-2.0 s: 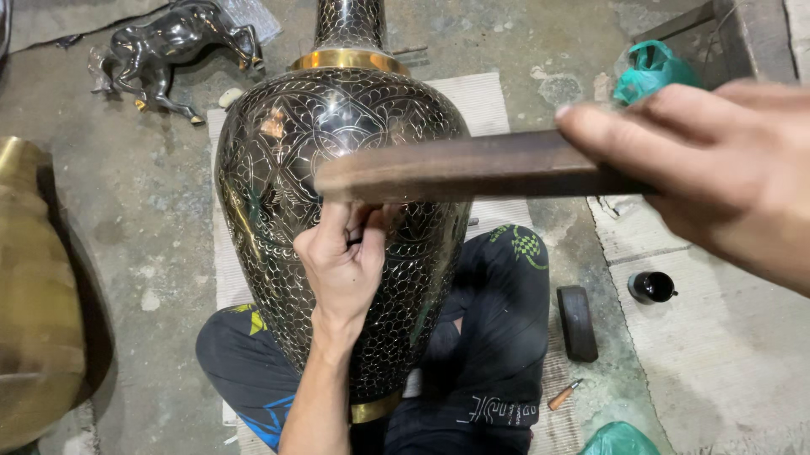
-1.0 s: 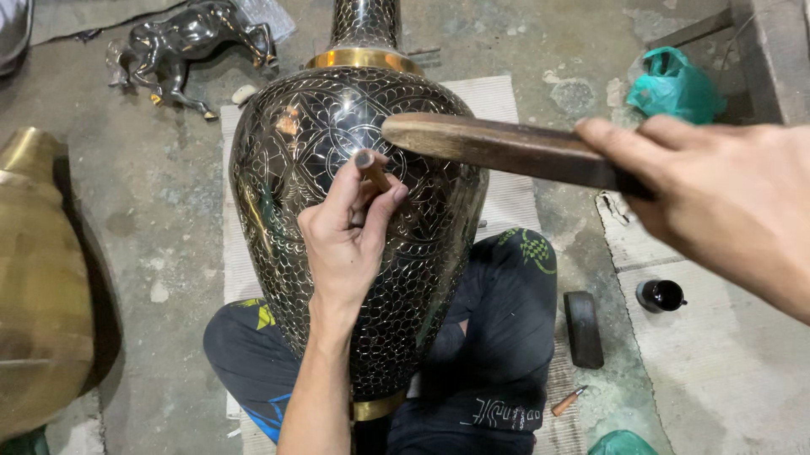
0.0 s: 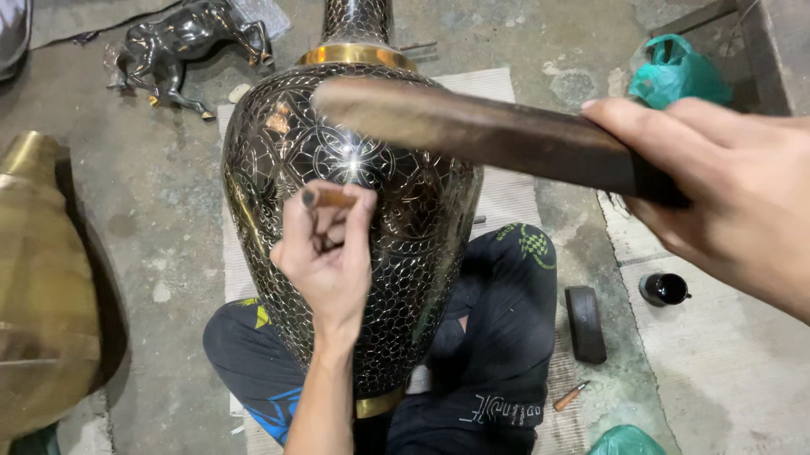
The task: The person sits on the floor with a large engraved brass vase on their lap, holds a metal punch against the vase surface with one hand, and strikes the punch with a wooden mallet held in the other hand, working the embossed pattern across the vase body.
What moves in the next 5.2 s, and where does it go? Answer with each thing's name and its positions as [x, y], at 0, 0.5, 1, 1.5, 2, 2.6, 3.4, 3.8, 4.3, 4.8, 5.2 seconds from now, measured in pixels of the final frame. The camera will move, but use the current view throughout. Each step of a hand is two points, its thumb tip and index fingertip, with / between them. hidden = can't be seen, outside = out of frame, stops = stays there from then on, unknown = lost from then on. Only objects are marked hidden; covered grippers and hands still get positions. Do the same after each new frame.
orange-handled metal punch: [335, 198] [358, 221] hidden hidden hidden hidden hidden [351, 221] [348, 223] [346, 226] [357, 232]
long wooden mallet stick: [570, 149] [557, 161] [556, 188] [559, 184] [549, 187] [548, 179] [551, 182] [553, 152] [545, 161] [558, 175] [550, 163]
left hand: [363, 194]/[350, 185] [382, 214]/[356, 203] [373, 229]/[363, 237] [372, 229]/[364, 238] [375, 226]/[363, 242] [376, 227]/[361, 242] [374, 228]/[364, 232] [373, 213]/[359, 206] [375, 224]/[362, 224] [369, 220]/[355, 222] [381, 227]/[351, 210]
right hand: [627, 189]/[592, 114] [602, 188]/[569, 129] [603, 188]/[547, 136] [590, 188]/[546, 122] [601, 200]/[535, 131] [606, 207]/[546, 121] [603, 198]/[540, 125] [614, 167]/[555, 114] [594, 183]/[540, 87] [627, 176]/[557, 113] [614, 183]/[566, 130]

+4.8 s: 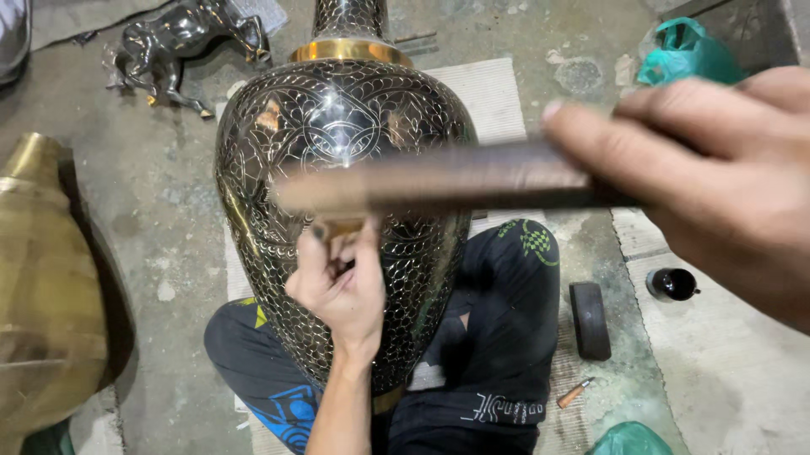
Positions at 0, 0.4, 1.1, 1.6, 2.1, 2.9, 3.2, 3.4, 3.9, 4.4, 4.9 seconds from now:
long wooden mallet stick: [557, 173] [552, 159] [542, 203] [529, 208] [529, 230] [531, 212] [537, 215] [532, 216] [543, 234] [535, 225] [544, 223]
left hand: [365, 220]/[351, 223] [378, 227]/[346, 210] [369, 242]/[361, 254] [371, 244]/[360, 254] [376, 259]/[357, 252] [370, 249]/[359, 259] [370, 249]/[363, 261] [370, 250]/[365, 272] [360, 264]/[357, 264] [369, 261]/[370, 280] [368, 250]/[366, 268]
right hand: [630, 174]/[555, 109] [618, 178]/[568, 123] [621, 209]/[528, 147] [598, 207]/[511, 154] [599, 226]/[511, 171] [606, 213]/[518, 151] [615, 218]/[529, 162] [627, 228]/[524, 158] [604, 233]/[532, 166] [604, 222]/[521, 163] [611, 223]/[526, 157]

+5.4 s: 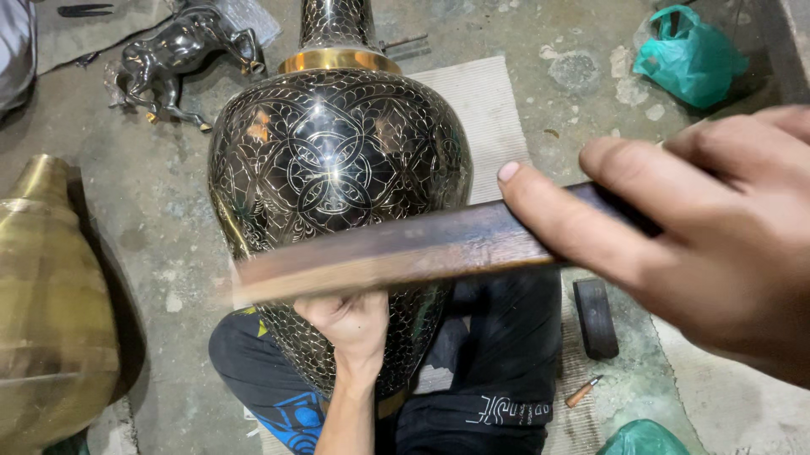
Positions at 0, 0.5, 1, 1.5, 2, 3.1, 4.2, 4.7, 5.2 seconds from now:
orange-handled metal punch: hidden [209, 242] [388, 145] [450, 160] [454, 181] [452, 182] [449, 193] [452, 189] [447, 199]
long wooden mallet stick: [532, 231] [593, 217] [552, 276] [518, 280] [581, 270] [601, 285] [567, 292] [587, 290] [560, 297]
left hand: [366, 260]/[347, 254] [236, 234]/[209, 221] [401, 177]/[400, 145] [432, 180]/[472, 147] [429, 204]/[462, 175] [436, 211]/[473, 168] [426, 220]/[441, 197] [426, 218]/[449, 184] [426, 222]/[454, 192]
right hand: [611, 237]/[507, 171] [563, 238]/[589, 197] [516, 280]/[528, 274] [504, 295]/[522, 274] [551, 283]/[571, 273] [550, 298]/[567, 282] [547, 303]/[569, 277] [556, 306]/[570, 282] [550, 312]/[566, 284]

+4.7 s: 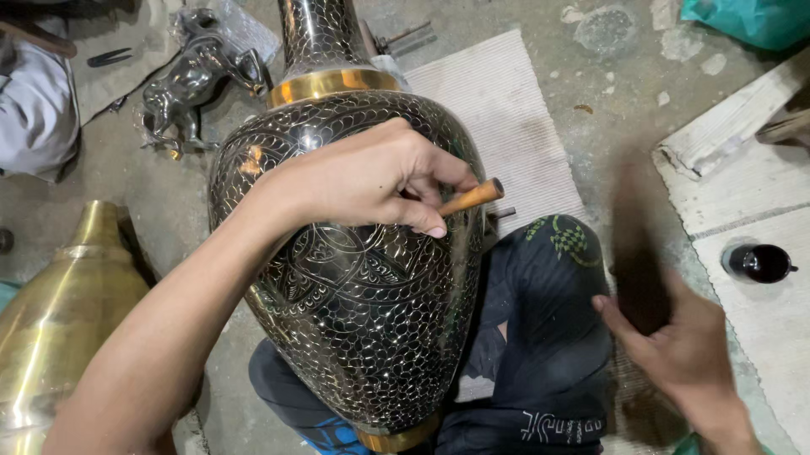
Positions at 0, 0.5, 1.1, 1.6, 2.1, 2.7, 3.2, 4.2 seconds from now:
large black engraved brass vase: [347, 241] [347, 241] [347, 241] [347, 241] [347, 241] [347, 241] [347, 241] [367, 232]
orange-handled metal punch: [466, 200] [461, 212] [464, 208] [467, 215] [462, 220] [462, 225] [430, 163] [220, 225]
long wooden mallet stick: [639, 284] [608, 294] [642, 294] [635, 294] [596, 307] [605, 308] [600, 295] [529, 178]
left hand: [440, 235]/[463, 193] [440, 241]/[470, 202] [443, 241]/[472, 197] [438, 248]/[457, 222] [439, 255]/[445, 231] [433, 254]/[445, 230] [425, 203]/[439, 174] [217, 188]/[207, 188]
right hand: [604, 304]/[619, 276] [597, 311]/[613, 278] [590, 315]/[609, 292] [586, 320]/[603, 293] [581, 323]/[600, 289] [584, 319]/[606, 299] [577, 320]/[595, 295] [499, 177]/[498, 189]

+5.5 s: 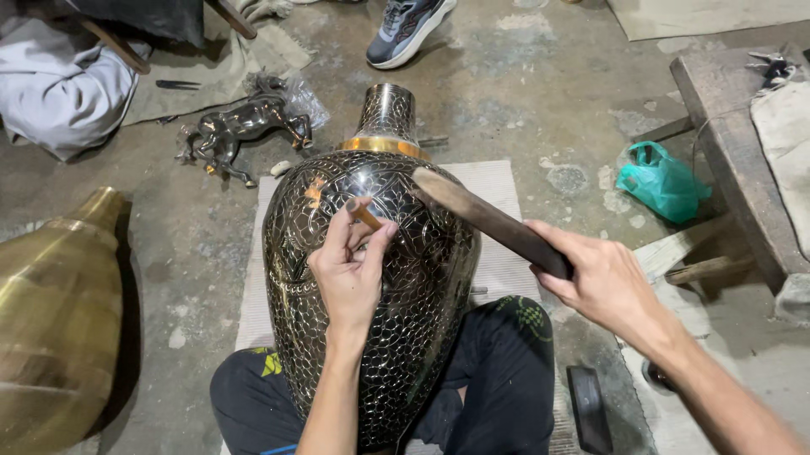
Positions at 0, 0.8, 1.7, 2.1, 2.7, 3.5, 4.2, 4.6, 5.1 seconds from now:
orange-handled metal punch: [368, 217] [374, 215] [369, 224] [367, 228] [368, 227] [369, 231] stops
long wooden mallet stick: [532, 246] [552, 154] [546, 150] [527, 162] [531, 172] [537, 168] [543, 165] [539, 169] [540, 181]
left hand: [387, 228]/[367, 197] [387, 223]/[382, 212] [387, 228]/[376, 221] [390, 230]/[376, 224] [383, 228]/[381, 232] [386, 234]/[377, 239] stops
right hand: [537, 273]/[529, 222] [562, 166]/[512, 122] [532, 151]/[456, 125] [533, 162]/[472, 130] [540, 181]/[474, 135] [546, 171]/[462, 136] [554, 176]/[467, 135] [554, 178]/[471, 138] [555, 198]/[467, 150]

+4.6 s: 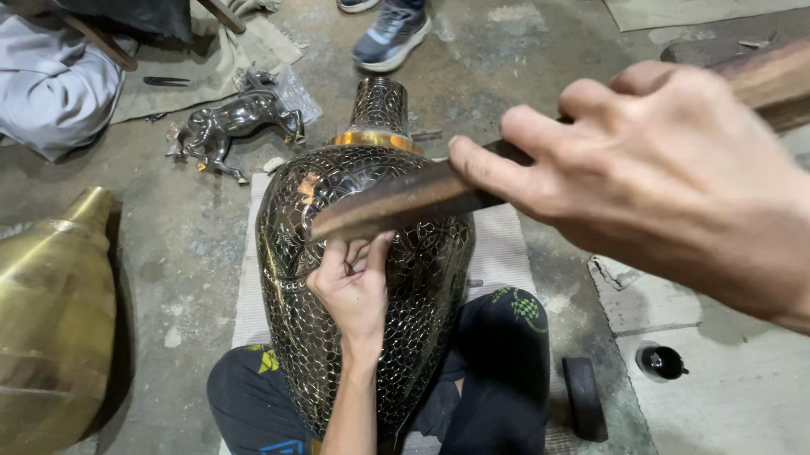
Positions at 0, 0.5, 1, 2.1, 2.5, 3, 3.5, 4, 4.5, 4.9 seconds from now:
orange-handled metal punch: [365, 230] [363, 232] [362, 234] hidden hidden [261, 263] [263, 295] [285, 284] [388, 236] [456, 264]
long wooden mallet stick: [532, 161] [532, 172] [517, 169] [527, 188] [510, 194] [556, 247] [545, 331] [537, 337] [546, 340] [502, 357]
left hand: [383, 231]/[374, 233] [381, 234]/[371, 233] [381, 235]/[375, 228] [382, 241]/[373, 228] [386, 243]/[378, 247] [292, 257]/[276, 252] [284, 302]/[276, 289] [305, 297]/[302, 280] [392, 266]/[398, 236] [441, 283]/[471, 258]
right hand: [547, 169]/[463, 130] [548, 189]/[459, 142] [533, 181]/[466, 129] [534, 195]/[452, 149] [537, 199]/[457, 148] [575, 266]/[556, 212] [528, 349]/[554, 328] [509, 352]/[519, 351] [504, 361]/[512, 375] [487, 376]/[505, 365]

